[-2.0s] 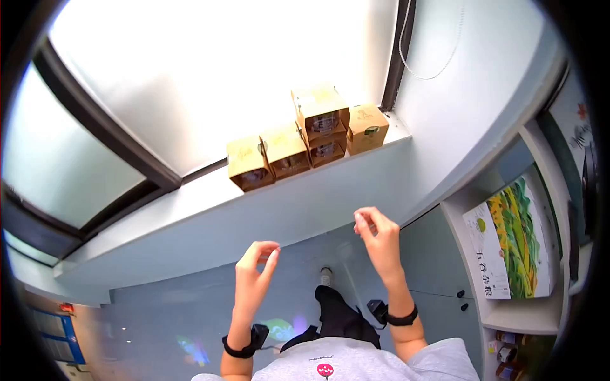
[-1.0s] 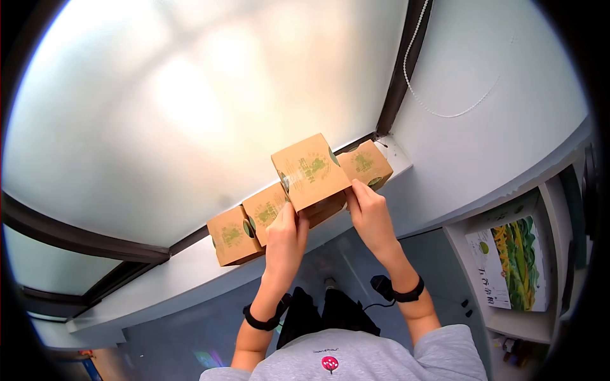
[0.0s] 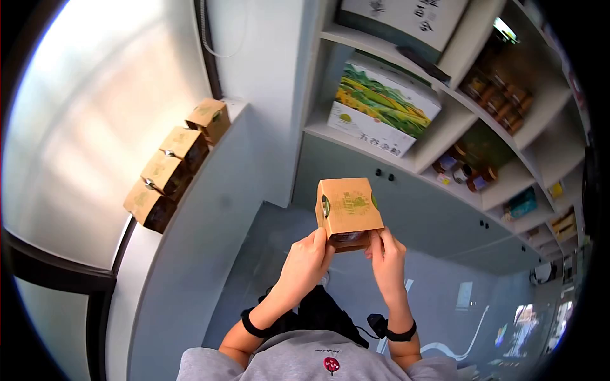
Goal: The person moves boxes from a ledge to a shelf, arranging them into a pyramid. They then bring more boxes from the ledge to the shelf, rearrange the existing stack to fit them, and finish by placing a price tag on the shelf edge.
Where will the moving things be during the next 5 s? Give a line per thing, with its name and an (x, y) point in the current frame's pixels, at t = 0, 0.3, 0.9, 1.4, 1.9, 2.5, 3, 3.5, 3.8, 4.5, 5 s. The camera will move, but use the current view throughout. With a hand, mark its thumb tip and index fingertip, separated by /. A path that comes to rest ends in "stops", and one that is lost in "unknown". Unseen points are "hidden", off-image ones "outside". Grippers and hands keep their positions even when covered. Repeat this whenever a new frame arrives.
kraft box with dark jar: (348, 212) (459, 257) (520, 284) (495, 221) (487, 209) (493, 209) (498, 208) (513, 214) (546, 215) (555, 114) (538, 91)
left hand: (330, 243)/(322, 243) (429, 275)/(426, 272) (503, 291)/(502, 286) (483, 236)/(480, 234) (479, 224)/(475, 224) (486, 224)/(483, 226) (491, 223)/(489, 224) (507, 225)/(506, 225) (537, 223)/(537, 220) (555, 107)/(551, 106) (537, 89)/(534, 89)
right hand: (375, 232)/(372, 234) (454, 273)/(452, 277) (514, 298)/(510, 300) (497, 229)/(494, 237) (490, 215)/(488, 223) (495, 213)/(492, 218) (499, 213)/(497, 219) (511, 222)/(509, 225) (543, 226)/(542, 232) (565, 123)/(562, 123) (548, 100)/(546, 100)

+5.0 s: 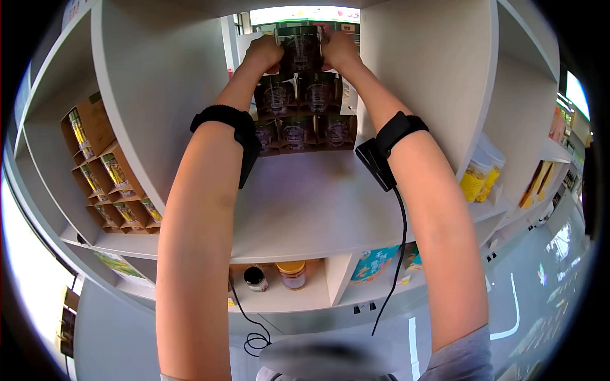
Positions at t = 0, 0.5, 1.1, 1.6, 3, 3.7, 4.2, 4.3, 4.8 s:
kraft box with dark jar: (300, 50) (297, 52) (296, 52) (299, 52) (212, 68) (212, 68) hidden hidden hidden
left hand: (278, 52)/(275, 59) (282, 58)/(269, 68) (280, 58)/(271, 65) (287, 51)/(272, 58) (83, 270)/(88, 269) (51, 140)/(61, 112) (59, 188)/(67, 169) (66, 191)/(73, 173) (74, 194)/(78, 182)
right hand: (320, 40)/(324, 44) (312, 52)/(322, 58) (313, 57)/(322, 58) (316, 43)/(328, 47) (82, 263)/(93, 267) (63, 143)/(101, 95) (73, 168)/(109, 120) (88, 167)/(124, 128) (79, 166)/(102, 132)

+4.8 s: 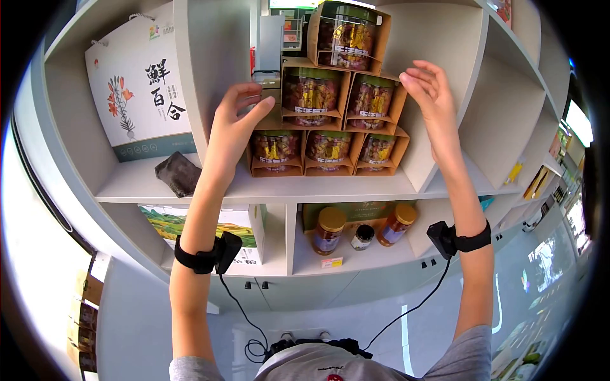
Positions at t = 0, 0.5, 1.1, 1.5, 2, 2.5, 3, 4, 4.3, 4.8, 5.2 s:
kraft box with colorful jar: (349, 38) (348, 37) (353, 28) (342, 71) (297, 225) (365, 277) (411, 264) (484, 173) (478, 167) stops
left hand: (269, 99)/(260, 89) (312, 43)/(286, 26) (344, 22)/outside (336, 45)/outside (285, 260)/(236, 184) (349, 306)/(342, 253) (397, 290)/(396, 250) (483, 178)/(468, 144) (474, 193)/(470, 161) (384, 167)/(382, 161) (353, 96)/(340, 104)
right hand: (402, 76)/(414, 64) (374, 16)/(369, 12) (383, 8)/(373, 3) (424, 28)/(359, 6) (386, 206)/(371, 142) (382, 307)/(386, 251) (428, 278)/(427, 257) (487, 186)/(488, 193) (486, 185)/(485, 191) (438, 170)/(442, 177) (403, 106)/(406, 125)

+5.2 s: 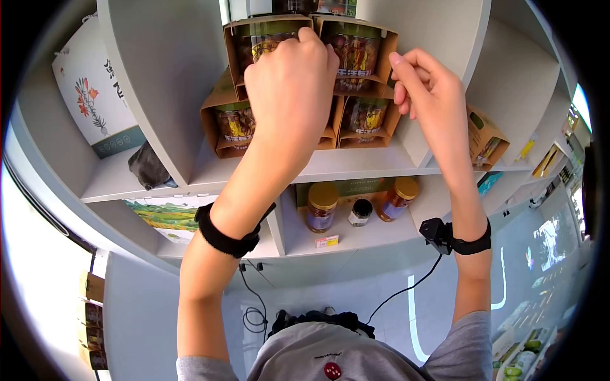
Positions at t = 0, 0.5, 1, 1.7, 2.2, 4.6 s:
pair of kraft boxes with colorful jars: (315, 55) (318, 53) (215, 125) (245, 224) (232, 232) hidden
left hand: (321, 51)/(304, 62) (305, 45)/(293, 49) (167, 145)/(152, 134) (227, 271)/(225, 264) (224, 276)/(217, 254) unknown
right hand: (390, 58)/(396, 83) (413, 57)/(413, 84) outside/(308, 3) (268, 63)/(304, 45) (271, 60)/(308, 42) unknown

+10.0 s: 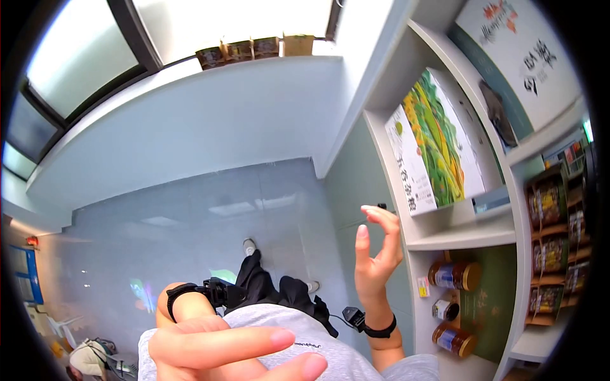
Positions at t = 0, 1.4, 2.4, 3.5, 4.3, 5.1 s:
kraft box with dark jar: (211, 56) (212, 40) (198, 79) outside outside outside
right hand: (361, 226)/(370, 214) (225, 58)/(227, 56) (199, 97)/(228, 81) outside outside unknown

